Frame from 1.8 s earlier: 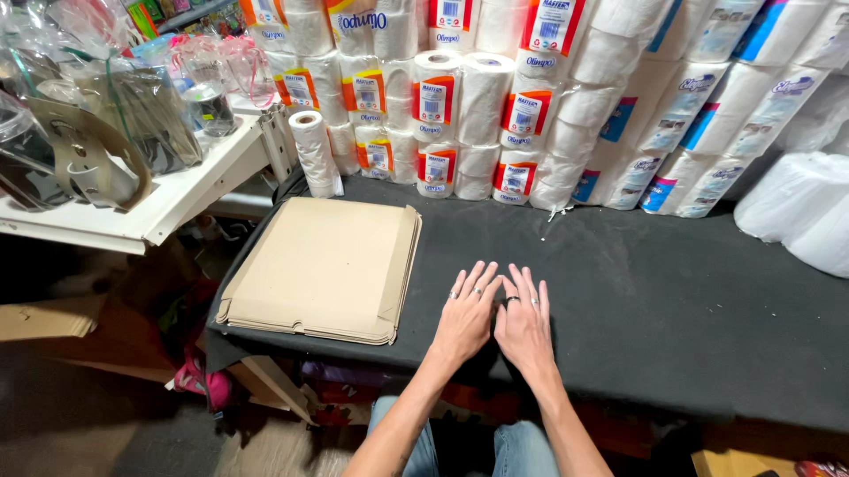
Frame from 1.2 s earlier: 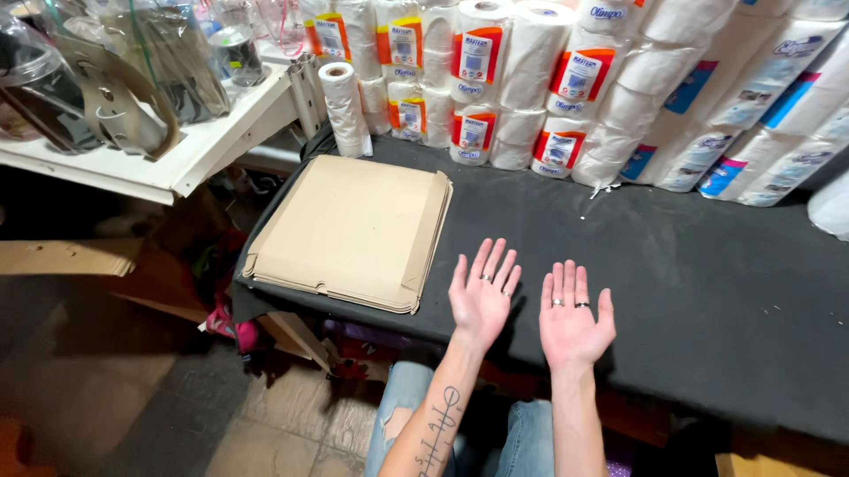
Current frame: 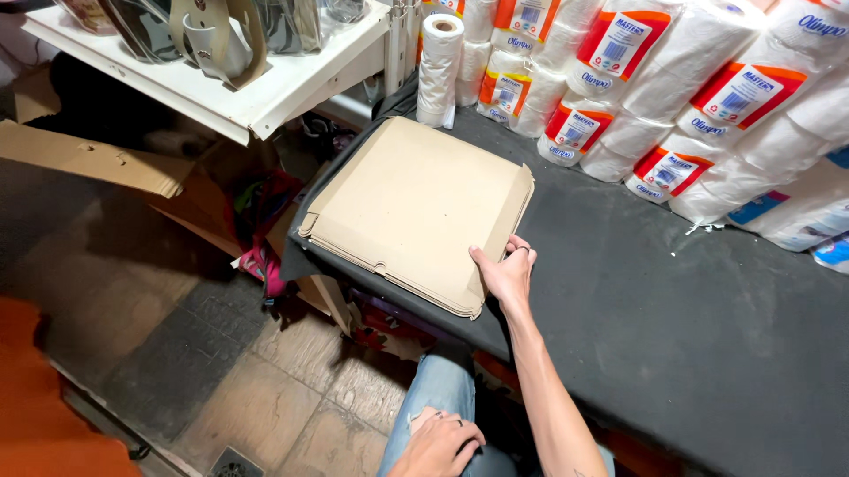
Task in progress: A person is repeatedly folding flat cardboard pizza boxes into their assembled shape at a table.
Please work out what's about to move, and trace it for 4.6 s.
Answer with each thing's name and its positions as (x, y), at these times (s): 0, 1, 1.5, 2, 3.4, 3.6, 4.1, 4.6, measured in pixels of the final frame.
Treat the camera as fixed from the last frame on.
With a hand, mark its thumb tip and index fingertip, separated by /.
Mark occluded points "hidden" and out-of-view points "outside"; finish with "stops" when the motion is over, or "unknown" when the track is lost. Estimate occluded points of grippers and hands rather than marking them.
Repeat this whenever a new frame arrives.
brown cardboard pizza box: (419, 209) (458, 263) (656, 353) (658, 300) (666, 287) (670, 290) (674, 282) (668, 278)
left hand: (476, 440)/(480, 446) (417, 371)/(427, 367) (488, 304)/(481, 277) (503, 264)/(538, 266) (541, 280)/(568, 279) (545, 301)/(559, 299) (626, 354)/(613, 341) (628, 347)/(622, 341)
right hand: (473, 250)/(508, 242) (562, 292)/(562, 259) (761, 445)/(777, 427) (710, 402)/(721, 379) (724, 380)/(728, 374) (696, 372)/(705, 359) (654, 394)/(668, 384) (654, 388)/(668, 390)

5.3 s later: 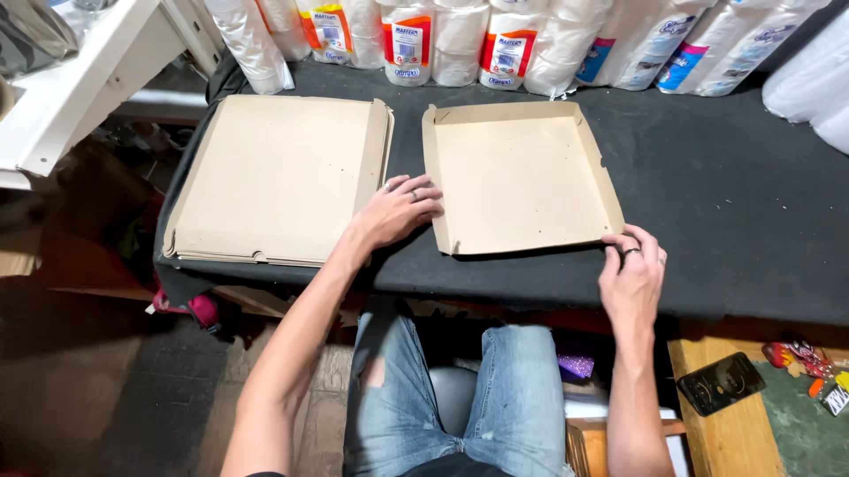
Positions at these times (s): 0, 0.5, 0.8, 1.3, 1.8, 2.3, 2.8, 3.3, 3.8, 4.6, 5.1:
brown cardboard pizza box: (520, 178) (504, 164) (497, 165) (499, 163) (514, 176) (509, 165) (502, 161) (590, 208) outside (807, 190) (735, 191)
left hand: (432, 215)/(436, 210) (494, 241)/(475, 235) (496, 236)/(481, 234) (495, 236)/(482, 236) (405, 199)/(432, 194) (495, 249)/(477, 239) (492, 242)/(490, 236) (593, 298)/(599, 300) (579, 238)/(564, 179) (431, 358)/(432, 355) (389, 305)/(392, 304)
right hand: (605, 252)/(601, 245) (526, 269)/(530, 261) (532, 269)/(537, 267) (521, 255)/(519, 249) (594, 253)/(584, 240) (517, 267)/(525, 265) (524, 267)/(525, 252) (583, 317)/(596, 306) (716, 314)/(734, 294) (758, 238)/(771, 260) (740, 246)/(771, 260)

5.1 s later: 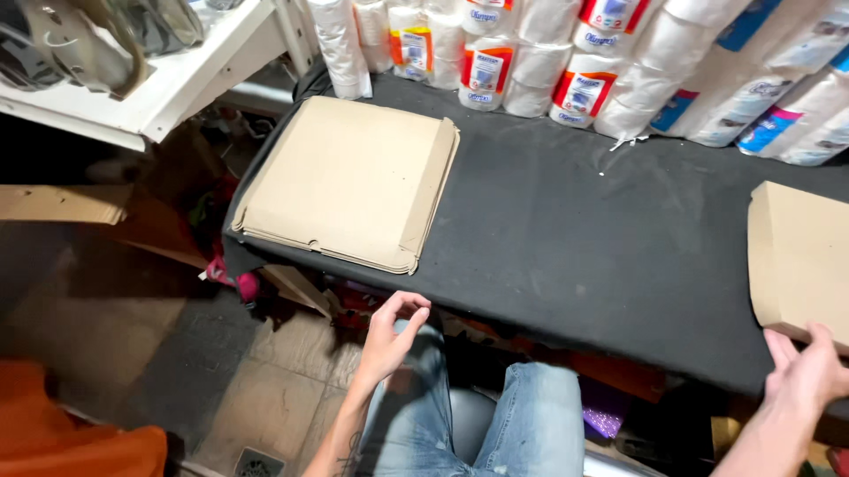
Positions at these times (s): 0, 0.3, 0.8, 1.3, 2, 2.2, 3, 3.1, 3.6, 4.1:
brown cardboard pizza box: (812, 262) (772, 257) (765, 255) (771, 254) outside stops
brown cardboard pizza box: (349, 180) (349, 180) (347, 179) (336, 168) (354, 75) (449, 108) (546, 209) (546, 205) (543, 202) (567, 212)
left hand: (424, 310)/(428, 309) (398, 277)/(406, 260) (405, 268)/(403, 256) (385, 262)/(397, 253) (332, 144)/(332, 137) (409, 181)/(399, 222) (527, 278)/(525, 279) (525, 266)/(530, 266) (529, 263)/(530, 263) (478, 240)/(489, 234)
right hand: (809, 325)/(845, 346) (817, 336)/(800, 319) (800, 328)/(789, 331) (777, 330)/(780, 332) (659, 310)/(670, 311) (562, 321)/(603, 288) (620, 312)/(621, 304) (623, 313)/(624, 308) (606, 296)/(603, 285) (618, 298)/(643, 274)

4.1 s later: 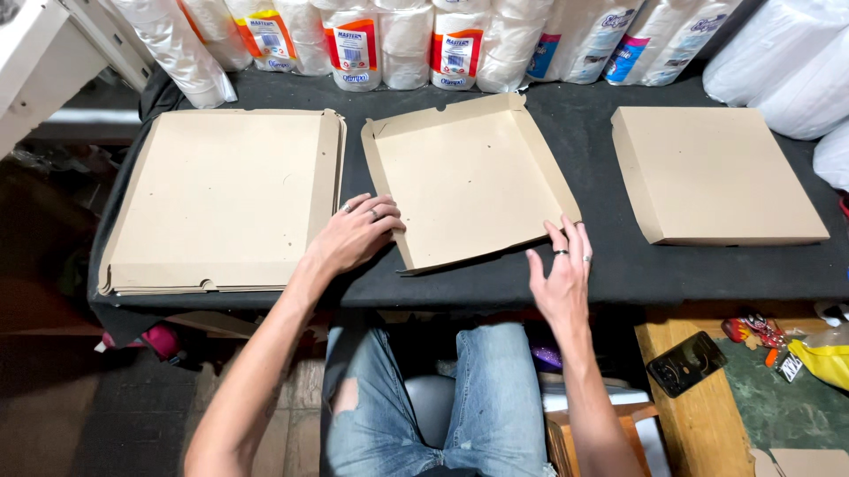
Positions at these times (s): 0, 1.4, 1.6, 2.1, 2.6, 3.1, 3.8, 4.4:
brown cardboard pizza box: (468, 182) (483, 180) (477, 177) (454, 173) (450, 172) (451, 170) (486, 176) (465, 173)
left hand: (390, 231)/(399, 223) (413, 225)/(412, 217) (457, 254)/(439, 240) (460, 244)/(457, 242) (484, 249)/(475, 253) (417, 210)/(433, 207) (423, 233)/(413, 213) (473, 247)/(461, 244)
right hand: (533, 253)/(549, 226) (536, 260)/(557, 234) (473, 286)/(486, 266) (492, 262)/(491, 257) (506, 264)/(508, 257) (497, 258)/(491, 253) (527, 256)/(535, 238) (509, 265)/(516, 262)

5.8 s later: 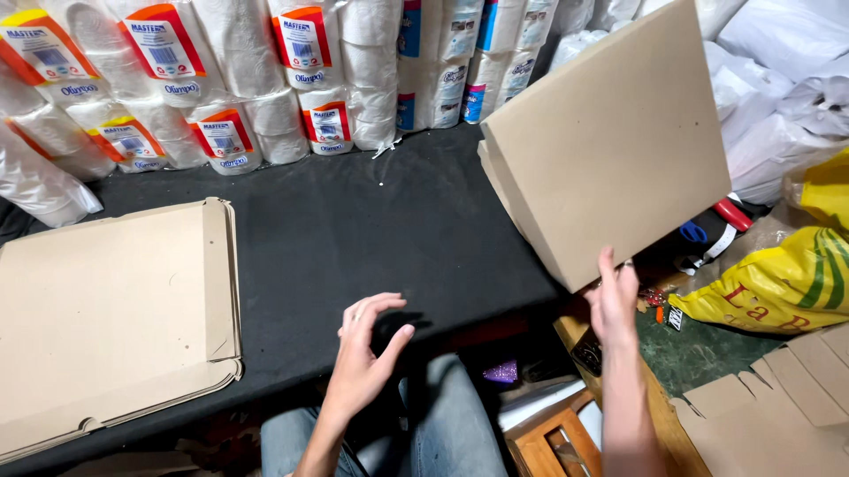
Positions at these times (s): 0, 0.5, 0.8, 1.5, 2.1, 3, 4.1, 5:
brown cardboard pizza box: (610, 143) (566, 170) (573, 176) (527, 195) (558, 164) (555, 172) stops
brown cardboard pizza box: (113, 318) (113, 318) (113, 318) (113, 318) (113, 318) (113, 318) (72, 298) (344, 260)
left hand: (408, 330)/(404, 303) (375, 339)/(376, 329) (363, 340)/(367, 332) (235, 382)/(223, 357) (234, 376)/(218, 348) (222, 381)/(222, 362) (61, 356)/(73, 321) (345, 343)/(336, 339)
right hand: (603, 246)/(607, 271) (627, 206)/(629, 205) (645, 209)/(644, 215) (495, 277)/(537, 233) (605, 227)/(605, 215) (405, 418)/(399, 393) (408, 411)/(404, 408) (456, 337)/(464, 321)

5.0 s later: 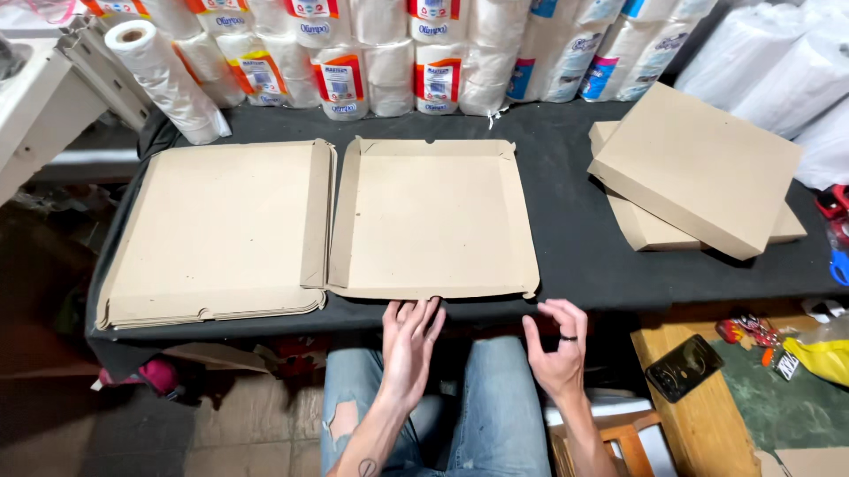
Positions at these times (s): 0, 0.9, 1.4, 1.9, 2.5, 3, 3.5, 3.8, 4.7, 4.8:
brown cardboard pizza box: (432, 220) (432, 208) (454, 205) (452, 195) (453, 195) (473, 204) (434, 196) stops
left hand: (421, 299)/(411, 294) (399, 275)/(403, 270) (403, 274)/(399, 267) (455, 266)/(446, 264) (401, 239)/(421, 236) (403, 246)/(401, 238) (456, 271)/(452, 267) (445, 270)/(452, 265) (337, 209)/(353, 210) (344, 212)/(356, 212)
right hand: (529, 321)/(543, 307) (526, 272)/(522, 267) (491, 286)/(494, 265) (479, 295)/(488, 290) (477, 292)/(484, 294) (516, 278)/(515, 262) (497, 286)/(496, 282) (496, 278)/(492, 272) (506, 286)/(500, 263) (512, 280)/(512, 259)

